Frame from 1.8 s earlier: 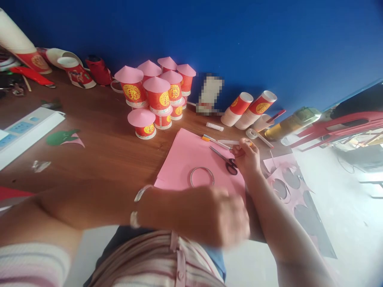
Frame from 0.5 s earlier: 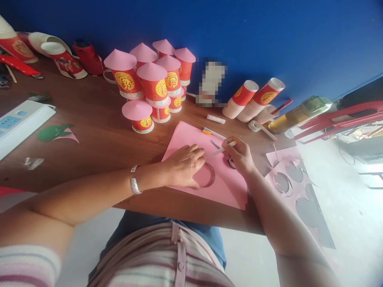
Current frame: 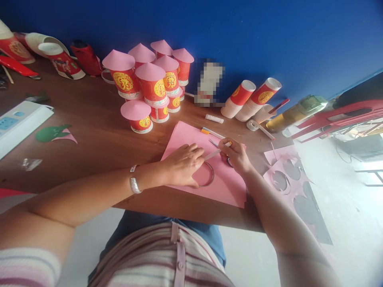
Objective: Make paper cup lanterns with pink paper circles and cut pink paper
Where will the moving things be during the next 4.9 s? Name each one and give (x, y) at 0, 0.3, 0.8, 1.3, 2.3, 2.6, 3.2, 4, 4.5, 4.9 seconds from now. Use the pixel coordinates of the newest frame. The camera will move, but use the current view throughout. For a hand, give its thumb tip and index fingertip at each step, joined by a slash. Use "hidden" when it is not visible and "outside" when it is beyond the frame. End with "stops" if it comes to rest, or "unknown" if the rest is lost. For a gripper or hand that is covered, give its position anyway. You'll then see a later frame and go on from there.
white marker pen: (217, 151) (225, 156) (225, 191) (210, 210) (241, 182) (212, 155) (210, 159) (195, 141) (197, 141) (202, 145)
left hand: (197, 186)/(197, 165) (197, 186)/(197, 165) (197, 185)/(198, 164) (196, 184)/(198, 164) (196, 186)/(197, 165) (197, 183)/(201, 163) (198, 179)/(200, 162) (196, 140)/(198, 142) (201, 143)/(198, 144) (204, 148)/(202, 148)
right hand: (219, 143)/(220, 150) (226, 151)/(226, 157) (229, 194)/(224, 199) (211, 212)/(206, 218) (232, 198)/(230, 188) (202, 178)/(205, 155) (203, 180)/(204, 162) (204, 178)/(208, 154) (203, 179)/(204, 159) (203, 178)/(203, 160)

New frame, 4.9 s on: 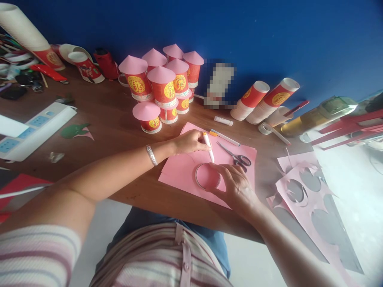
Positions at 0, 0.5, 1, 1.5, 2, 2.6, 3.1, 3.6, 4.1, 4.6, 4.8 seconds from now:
white marker pen: (209, 147) (204, 147) (187, 155) (183, 190) (192, 209) (188, 204) (272, 98) (252, 93) (270, 33) hidden hidden
left hand: (211, 150)/(209, 150) (207, 149)/(204, 150) (191, 157)/(191, 160) (182, 187)/(189, 184) (191, 208)/(196, 202) (188, 201)/(194, 198) (284, 104)/(280, 97) (267, 88)/(258, 95) unknown
right hand: (209, 181)/(210, 162) (209, 181)/(211, 163) (209, 182)/(211, 162) (209, 182)/(211, 165) (209, 182)/(211, 165) (209, 181)/(211, 164) (210, 181)/(208, 164) (210, 182)/(205, 165) (184, 153)/(160, 156) (170, 152)/(157, 158) (203, 139)/(189, 149)

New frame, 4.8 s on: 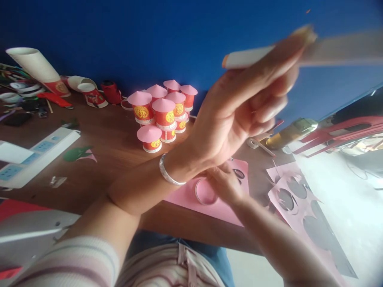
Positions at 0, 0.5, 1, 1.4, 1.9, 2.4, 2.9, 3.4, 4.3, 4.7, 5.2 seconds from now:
white marker pen: (305, 53) (202, 140) (201, 142) (197, 139) (198, 140) (201, 144) (214, 144) (212, 147) stops
orange pen cap: (209, 151) (209, 151) (211, 155) (219, 145) (218, 146) (216, 148) (226, 146) (225, 148) (224, 151) stops
metal ring: (206, 191) (206, 191) (206, 191) (206, 191) (206, 191) (206, 191) (206, 191) (206, 191) (223, 168) (196, 173) (126, 158)
black-handled scissors: (236, 172) (236, 172) (236, 172) (236, 172) (236, 172) (236, 172) (236, 172) (236, 172) (236, 172) (236, 172) (225, 171)
left hand: (282, 61)/(287, 96) (207, 138)/(200, 141) (204, 140)/(199, 143) (200, 139)/(196, 139) (202, 140)/(198, 141) (204, 145)/(201, 145) (201, 144)/(197, 139) (203, 152)/(203, 153) (210, 149)/(207, 153) (197, 170)/(197, 165) (129, 148)/(129, 150)
right hand: (203, 159)/(191, 167) (211, 151)/(208, 152) (212, 153)/(209, 155) (220, 145)/(217, 146) (218, 146)/(216, 146) (215, 149)/(213, 149) (224, 145)/(223, 145) (220, 151)/(218, 152) (231, 159)/(232, 161) (211, 169)/(211, 167) (222, 176)/(221, 175)

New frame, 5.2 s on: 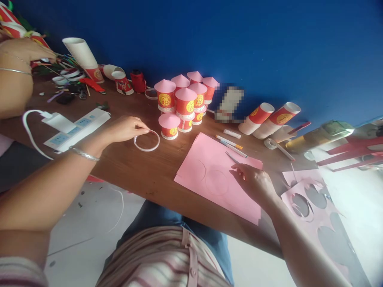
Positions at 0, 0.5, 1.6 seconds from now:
left hand: (150, 131)/(149, 134) (153, 132)/(149, 135) (201, 136)/(200, 136)
right hand: (234, 170)/(233, 169) (245, 170)/(244, 171) (248, 172)/(245, 166)

